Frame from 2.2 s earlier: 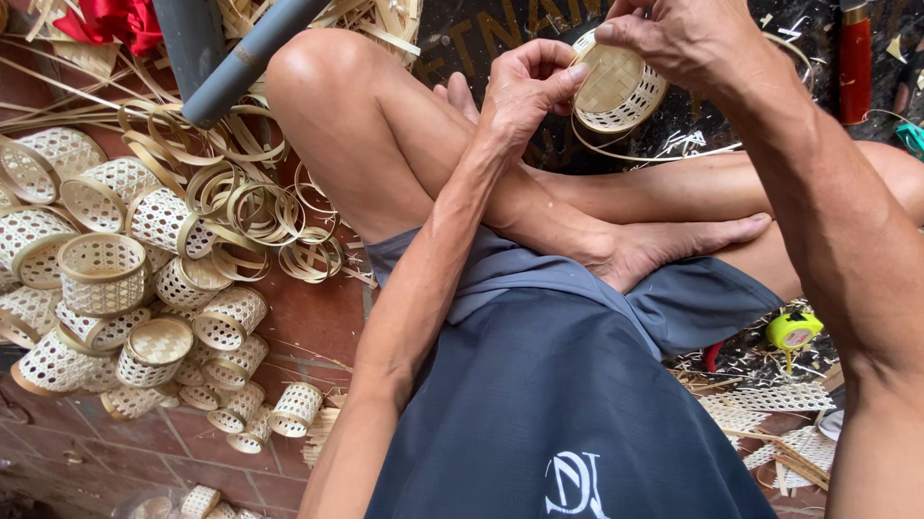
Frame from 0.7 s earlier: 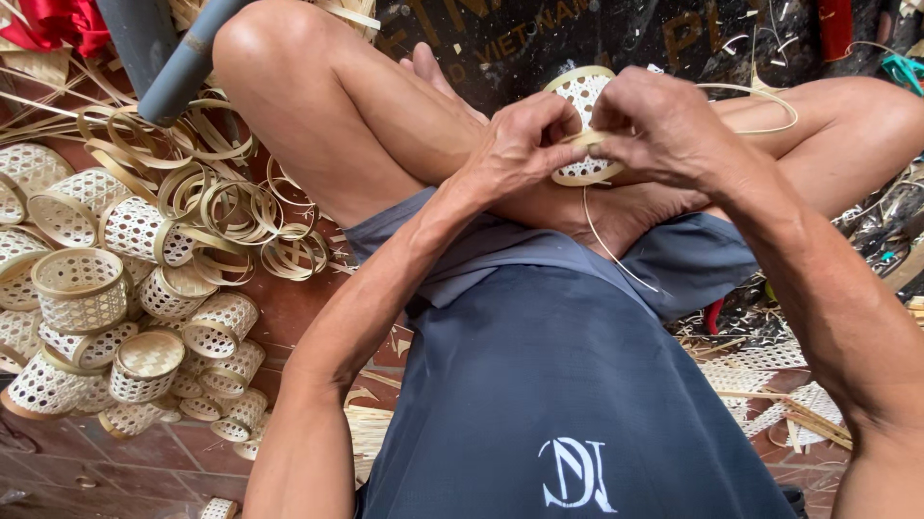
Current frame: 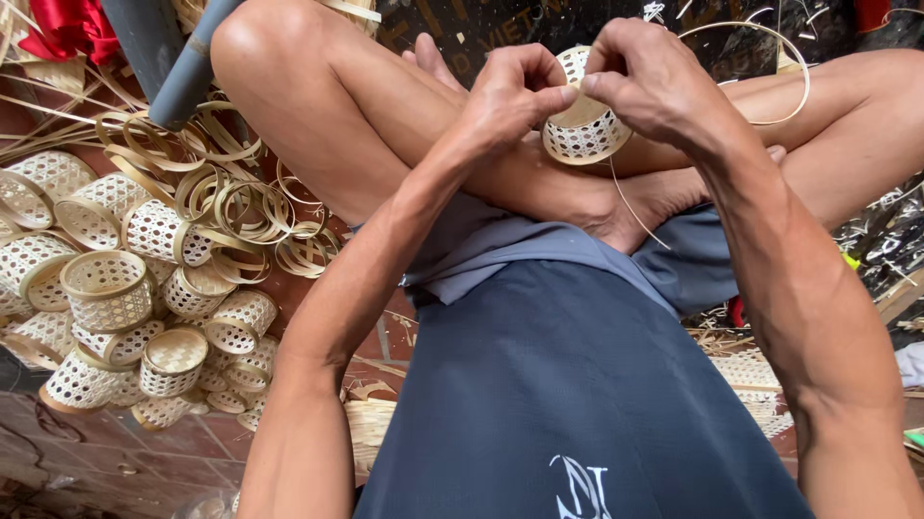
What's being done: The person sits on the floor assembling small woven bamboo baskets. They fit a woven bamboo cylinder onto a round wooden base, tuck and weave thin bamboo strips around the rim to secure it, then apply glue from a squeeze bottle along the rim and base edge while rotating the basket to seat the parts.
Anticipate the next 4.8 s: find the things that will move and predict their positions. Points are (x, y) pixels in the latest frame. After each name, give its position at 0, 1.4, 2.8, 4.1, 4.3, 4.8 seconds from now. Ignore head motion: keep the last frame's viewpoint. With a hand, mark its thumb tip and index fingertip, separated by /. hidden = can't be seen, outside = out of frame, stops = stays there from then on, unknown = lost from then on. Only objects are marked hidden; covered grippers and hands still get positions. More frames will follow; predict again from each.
small woven bamboo basket: (585, 112) (575, 102) (630, 83) (625, 96) (618, 99) (615, 96)
long thin bamboo strip: (798, 61) (767, 91) (675, 4) (785, 4) (789, 40) (894, 132)
left hand: (576, 88)/(563, 87) (563, 59)/(547, 63) (596, 74)/(592, 75) (603, 62)/(603, 60) (592, 69)/(591, 68) (589, 69)/(584, 69)
right hand: (589, 77)/(603, 70) (632, 118)/(642, 116) (627, 68)/(625, 67) (807, 72)/(844, 52) (782, 135)/(805, 126) (631, 44)/(657, 37)

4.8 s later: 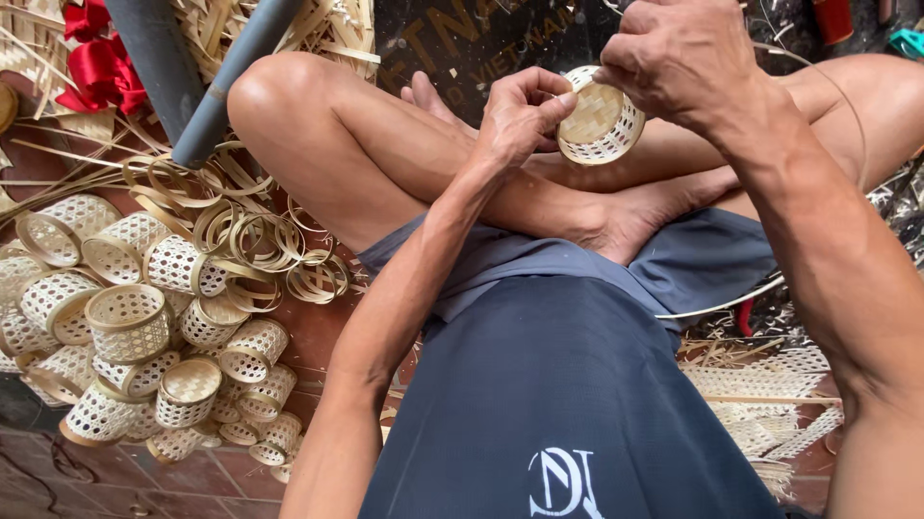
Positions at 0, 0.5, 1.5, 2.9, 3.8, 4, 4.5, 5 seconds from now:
small woven bamboo basket: (599, 118) (597, 127) (588, 112) (581, 133) (573, 122) (563, 130) (579, 113) (576, 123)
long thin bamboo strip: (859, 137) (799, 168) (879, 120) (798, 269) (787, 265) (799, 199) (666, 29) (659, 34)
left hand: (572, 95)/(568, 96) (574, 111)/(570, 113) (560, 112)/(555, 112) (574, 89)/(567, 84) (573, 77)/(565, 79) (548, 91)/(539, 94) (551, 108)/(546, 110) (554, 109)/(547, 115)
right hand: (608, 71)/(632, 64) (600, 92)/(609, 91) (569, 95)/(572, 89) (581, 91)/(587, 87) (590, 71)/(589, 71) (564, 87)/(570, 75) (556, 90)/(560, 88) (571, 117)/(569, 114)

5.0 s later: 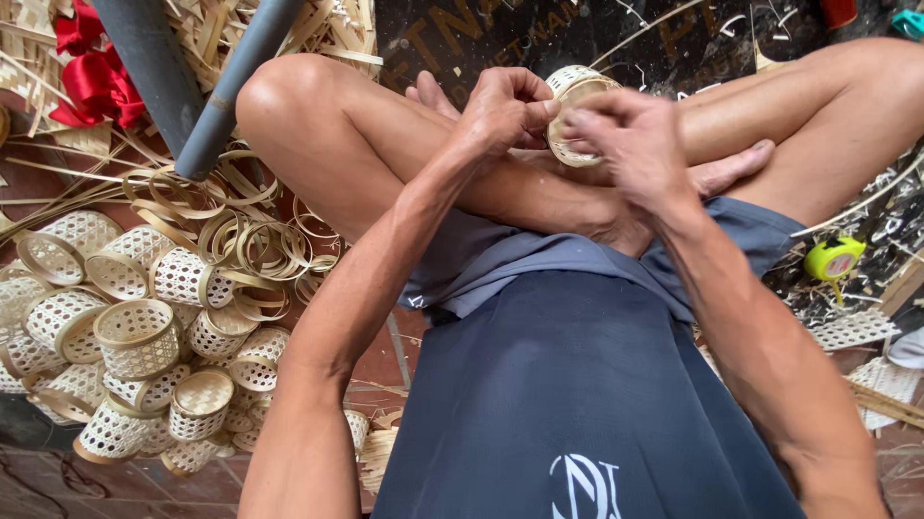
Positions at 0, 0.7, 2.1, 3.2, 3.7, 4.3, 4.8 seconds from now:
small woven bamboo basket: (582, 112) (580, 127) (560, 123) (589, 117) (587, 119) (584, 133) (589, 110)
long thin bamboo strip: (664, 19) (800, 182) (767, 216) (874, 67) (798, 166) (720, 313) (820, 117)
left hand: (558, 99)/(551, 106) (560, 113)/(552, 106) (558, 89)/(541, 86) (561, 98)/(555, 103) (559, 101)/(551, 107) stops
right hand: (578, 107)/(576, 103) (583, 91)/(588, 85) (576, 79)/(574, 72) (617, 40)/(616, 37) (596, 79)/(620, 36) (579, 106)/(590, 99) (578, 111)/(584, 102)

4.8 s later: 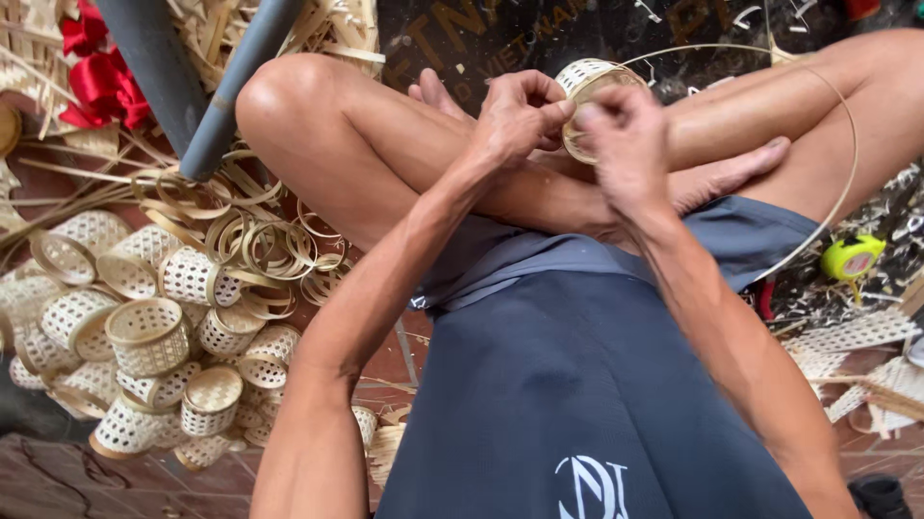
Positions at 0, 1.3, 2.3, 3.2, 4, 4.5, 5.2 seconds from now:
small woven bamboo basket: (596, 101) (591, 112) (616, 257) (618, 266) (647, 283) (646, 288) (648, 277)
long thin bamboo strip: (845, 104) (821, 32) (621, 201) (621, 228) outside (668, 259) (663, 262)
left hand: (571, 99)/(562, 105) (557, 99)/(551, 105) (572, 231)/(569, 236) (582, 257)/(582, 253) (611, 269)/(648, 249) (619, 267)/(659, 253) (613, 248)/(644, 229)
right hand: (585, 102)/(591, 93) (624, 55)/(634, 57) (655, 201)/(656, 188) (639, 228)/(646, 220) (697, 282)/(669, 249) (714, 294)/(676, 260) (843, 135)/(854, 97)

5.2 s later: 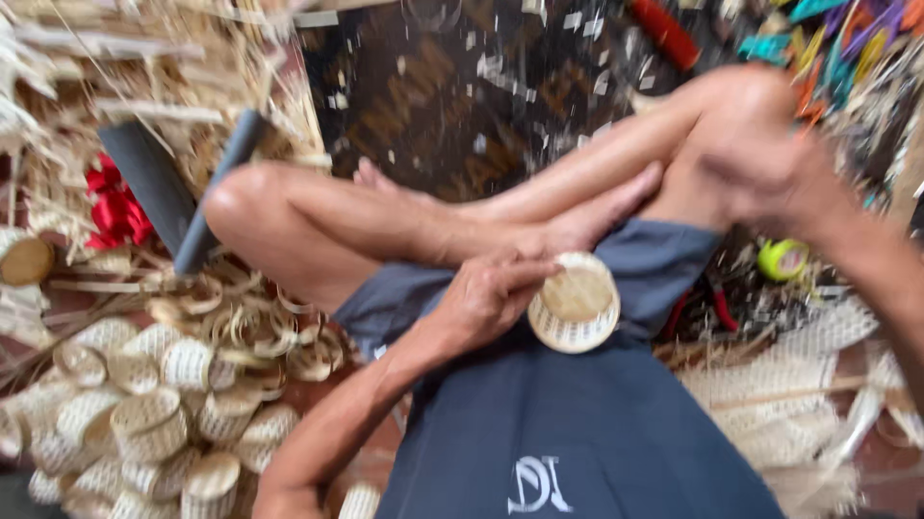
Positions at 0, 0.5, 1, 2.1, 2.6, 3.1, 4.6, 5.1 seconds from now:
small woven bamboo basket: (573, 301) (581, 316) (585, 318) (607, 293) (590, 298) (579, 296) (508, 149) (511, 152)
long thin bamboo strip: (586, 287) (584, 290) (581, 305) (625, 350) (594, 355) (609, 343) (587, 183) (567, 197)
left hand: (540, 281)/(559, 260) (538, 315)/(577, 291) (562, 314)/(565, 295) (583, 301)/(579, 281) (557, 265)/(540, 257) (555, 288)/(558, 267) (489, 122)/(489, 123) (499, 119)/(497, 111)
right hand: (694, 160)/(691, 130) (595, 293)/(585, 284) (595, 312)/(593, 302) (625, 263)/(629, 246) (608, 271)/(625, 242) (622, 298)/(621, 289) (504, 111)/(505, 110) (533, 121)/(530, 118)

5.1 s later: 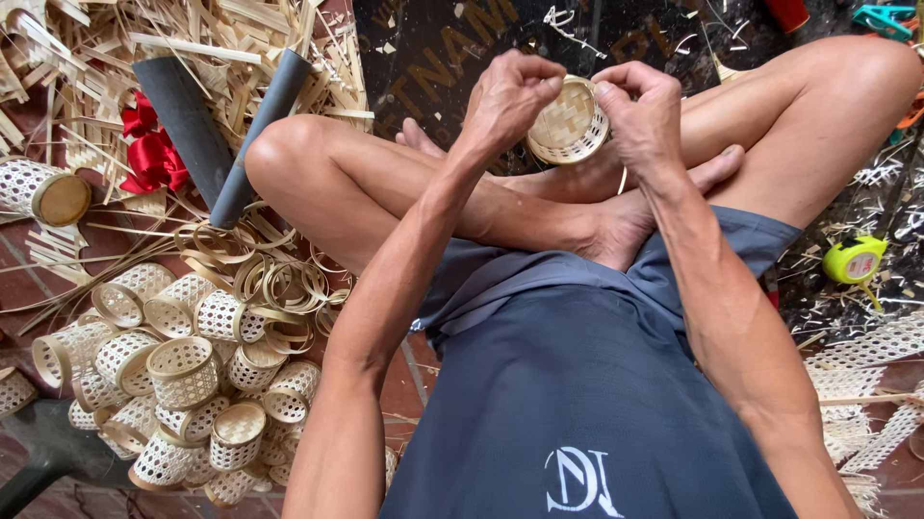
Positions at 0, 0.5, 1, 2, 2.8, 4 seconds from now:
small woven bamboo basket: (567, 121) (571, 138) (563, 142) (541, 145) (545, 143) (546, 150)
long thin bamboo strip: (624, 176) (655, 169) (561, 105) (542, 106) hidden (568, 115)
left hand: (559, 83)/(557, 73) (560, 114)/(546, 113) (540, 128)/(527, 133) (523, 118)/(511, 126) (523, 120)/(520, 121) (552, 110)/(547, 106)
right hand: (596, 88)/(593, 85) (586, 99)/(581, 93) (576, 103)/(577, 98) (555, 106)/(555, 102) (549, 102)/(553, 98) (582, 118)/(588, 81)

